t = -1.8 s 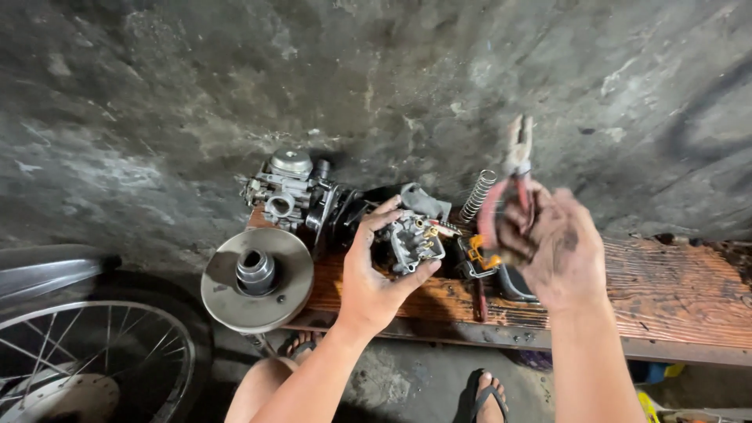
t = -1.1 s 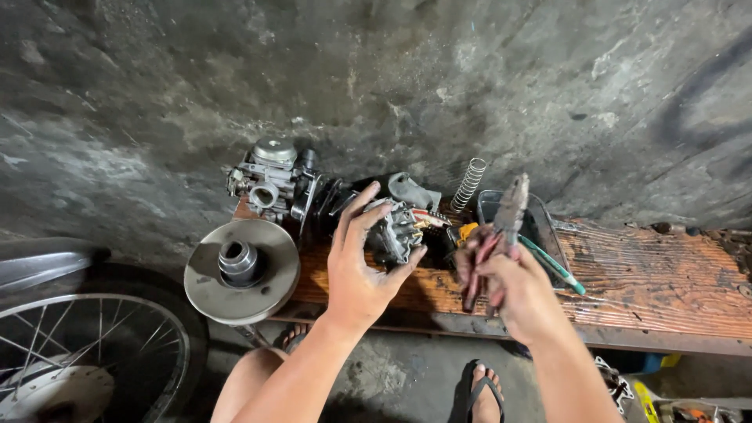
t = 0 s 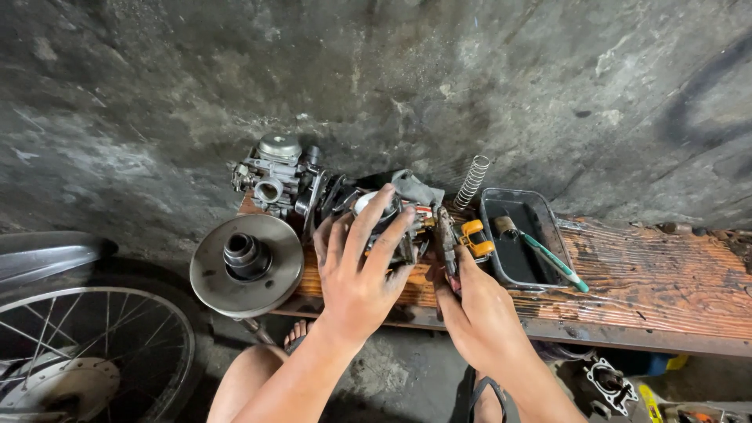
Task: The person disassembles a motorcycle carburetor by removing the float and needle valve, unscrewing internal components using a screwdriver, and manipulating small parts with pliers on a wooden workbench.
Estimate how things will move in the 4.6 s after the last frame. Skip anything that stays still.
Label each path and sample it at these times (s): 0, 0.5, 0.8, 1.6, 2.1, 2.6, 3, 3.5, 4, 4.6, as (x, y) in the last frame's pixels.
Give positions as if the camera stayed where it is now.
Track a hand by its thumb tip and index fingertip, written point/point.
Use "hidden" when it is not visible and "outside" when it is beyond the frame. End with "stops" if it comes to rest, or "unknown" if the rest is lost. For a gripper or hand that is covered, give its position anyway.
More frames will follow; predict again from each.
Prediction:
grey carburetor body: (385, 228) (385, 225) (391, 223) (387, 231) (377, 241) (377, 281) (380, 267) (378, 236) (378, 235) (391, 247)
red-handled pliers: (448, 250) (447, 252) (448, 252) (444, 254) (439, 262) (438, 269) (446, 251) (440, 251) (438, 253) (482, 227)
small brass jet: hidden hidden hidden hidden (414, 234) (408, 257) (413, 247) (411, 224) hidden hidden
left hand: (404, 232)/(411, 213) (389, 236)/(414, 212) (393, 230)/(419, 212) (408, 240)/(404, 206) (410, 266)/(393, 209) (385, 267)/(396, 250) (392, 266)/(388, 244) (406, 244)/(384, 202) (399, 245)/(402, 212) (406, 264)/(411, 224)
right hand: (445, 286)/(431, 247) (444, 287)/(434, 270) (444, 285)/(436, 277) (424, 291)/(430, 280) (432, 288)/(439, 284) (435, 292)/(440, 290) (454, 278)/(455, 241) (441, 280)/(450, 254) (431, 273)/(435, 267) (454, 237)/(466, 261)

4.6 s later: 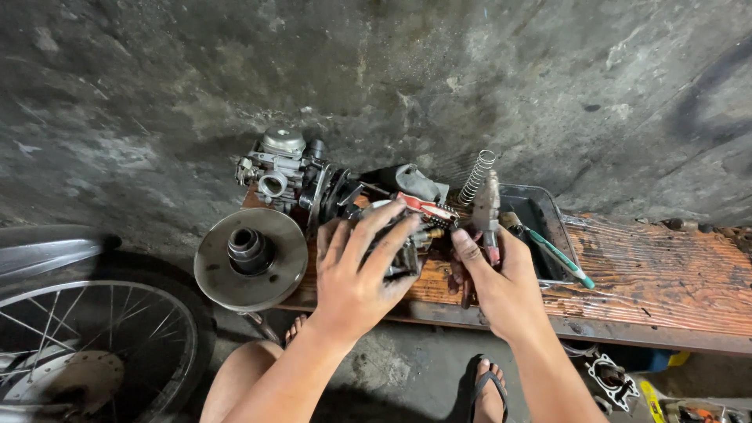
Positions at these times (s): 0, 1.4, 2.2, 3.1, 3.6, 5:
grey carburetor body: (394, 243) (395, 247) (383, 232) (383, 236) (380, 258) (395, 255)
red-handled pliers: (486, 223) (474, 228) (444, 244) (438, 252) (437, 257) (473, 235)
small brass jet: hidden hidden (417, 219) (411, 230) (408, 236) (435, 253)
left hand: (409, 261)/(414, 220) (423, 259)/(429, 225) (402, 248)/(398, 205) (395, 240)/(393, 208) (402, 260)/(402, 232) (424, 280)/(411, 228)
right hand: (458, 234)/(470, 258) (462, 242)/(470, 260) (434, 266)/(453, 290) (422, 283)/(431, 279) (432, 279)/(427, 261) (451, 252)/(446, 252)

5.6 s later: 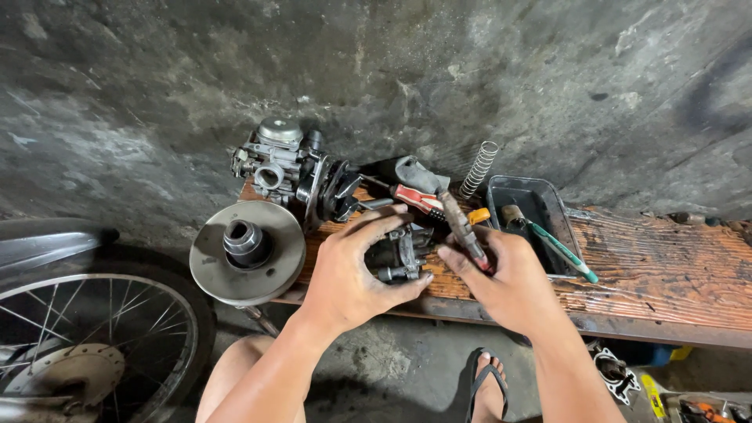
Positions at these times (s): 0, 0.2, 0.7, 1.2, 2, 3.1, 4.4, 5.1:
grey carburetor body: (395, 250) (394, 255) (396, 254) (383, 230) (392, 225) (411, 182) (428, 212) (423, 185)
red-handled pliers: (464, 233) (469, 236) (467, 243) (444, 240) (441, 241) (455, 204) (479, 228) (471, 201)
small brass jet: (437, 248) (437, 248) (438, 248) (414, 214) hidden hidden hidden hidden
left hand: (424, 282)/(410, 223) (423, 285)/(413, 222) (422, 266)/(411, 221) (413, 242)/(381, 194) (408, 234)/(410, 204) (421, 213)/(440, 163) (437, 226)/(428, 175) (441, 181)/(408, 164)
right hand: (458, 255)/(458, 262) (448, 251)/(450, 255) (446, 253)/(451, 258) (440, 265)/(461, 283) (428, 254)/(444, 280) (443, 228)/(446, 244) (470, 253)/(466, 252) (451, 223)/(450, 229)

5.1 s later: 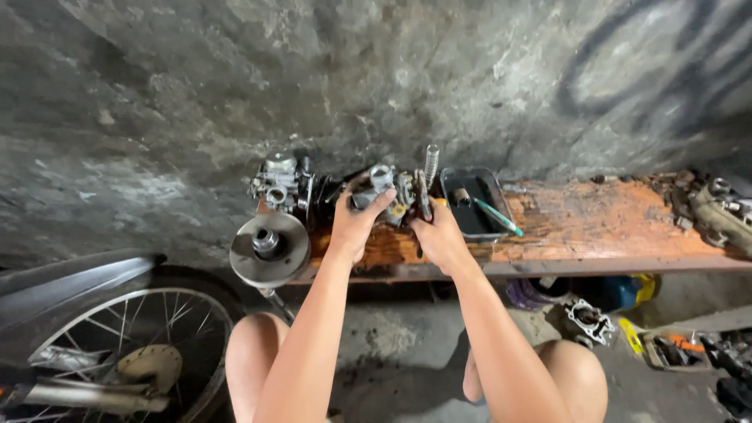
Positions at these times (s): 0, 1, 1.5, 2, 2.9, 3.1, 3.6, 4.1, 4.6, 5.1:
grey carburetor body: (383, 193) (384, 190) (383, 201) (378, 203) (376, 195) (379, 193) (369, 199) (339, 197) (348, 212) (365, 215)
red-handled pliers: (423, 200) (420, 209) (420, 220) (415, 220) (417, 208) (420, 206) (413, 208) (397, 164) (397, 180) (396, 195)
left hand: (393, 188)/(371, 178) (389, 190)/(364, 189) (383, 174)/(366, 204) (380, 192)/(353, 212) (386, 194)/(387, 192) (404, 199)/(386, 188) (384, 186)/(363, 193) (349, 197)/(336, 197) (349, 229)/(343, 226) (374, 220)/(365, 213)
right hand: (410, 219)/(410, 223) (407, 230)/(406, 229) (407, 244)/(403, 241) (405, 245)/(401, 238) (404, 230)/(402, 227) (414, 224)/(412, 212) (402, 229)/(412, 203) (389, 191)/(401, 170) (388, 201)/(386, 187) (407, 205)/(403, 222)

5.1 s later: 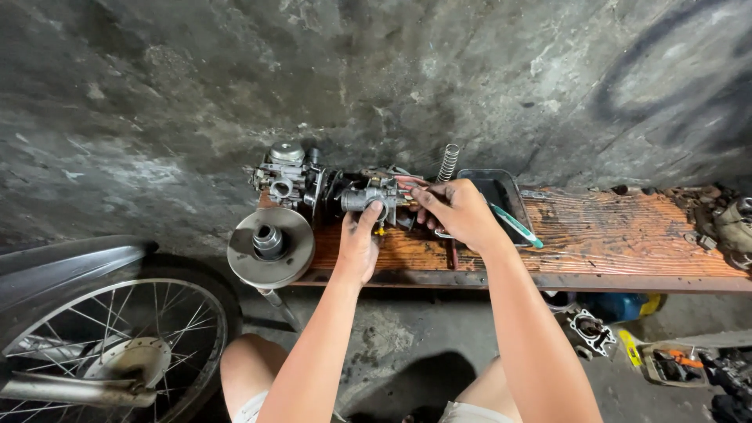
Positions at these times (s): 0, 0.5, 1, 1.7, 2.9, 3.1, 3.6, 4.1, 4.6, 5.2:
grey carburetor body: (372, 200) (377, 198) (379, 198) (379, 205) (344, 230) (351, 225) (366, 211) stops
grey and black screwdriver: (404, 220) (404, 220) (404, 220) (404, 220) (369, 227) (378, 208) (398, 249) (391, 254) (396, 254) (384, 258)
small brass jet: (409, 197) (416, 198) (421, 198) (455, 205) hidden hidden hidden hidden hidden hidden
left hand: (383, 205)/(373, 197) (392, 194)/(361, 198) (391, 199)/(364, 205) (385, 205)/(383, 203) (328, 232)/(331, 226) (345, 223)/(344, 212) (368, 220)/(347, 211) (368, 216)/(344, 210) (369, 218)/(351, 204) (370, 214)/(352, 201)
right hand: (419, 191)/(414, 209) (428, 190)/(423, 203) (427, 205)/(426, 195) (462, 217)/(462, 208) (381, 226)/(386, 211) (408, 216)/(410, 202) (451, 246)/(448, 245) (444, 247)/(440, 253) (445, 243)/(444, 261) (439, 245)/(446, 273)

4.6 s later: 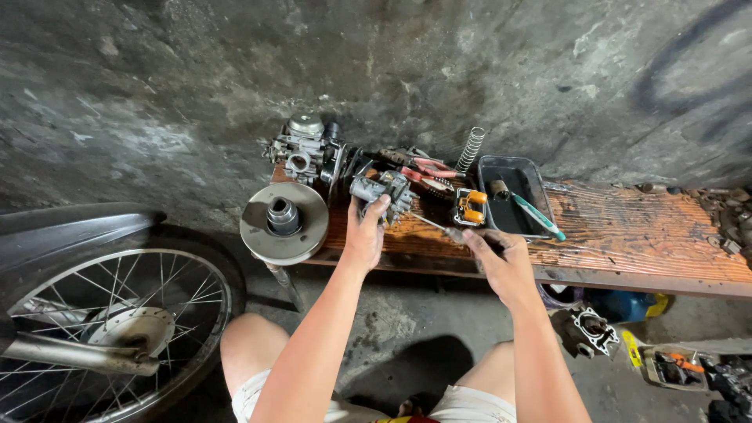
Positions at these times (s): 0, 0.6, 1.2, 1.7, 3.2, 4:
right hand: (468, 232)/(465, 250) (463, 234)/(469, 263) (461, 238)/(461, 263) (463, 237)/(463, 264) (464, 242)/(460, 266) (459, 239)/(457, 268)

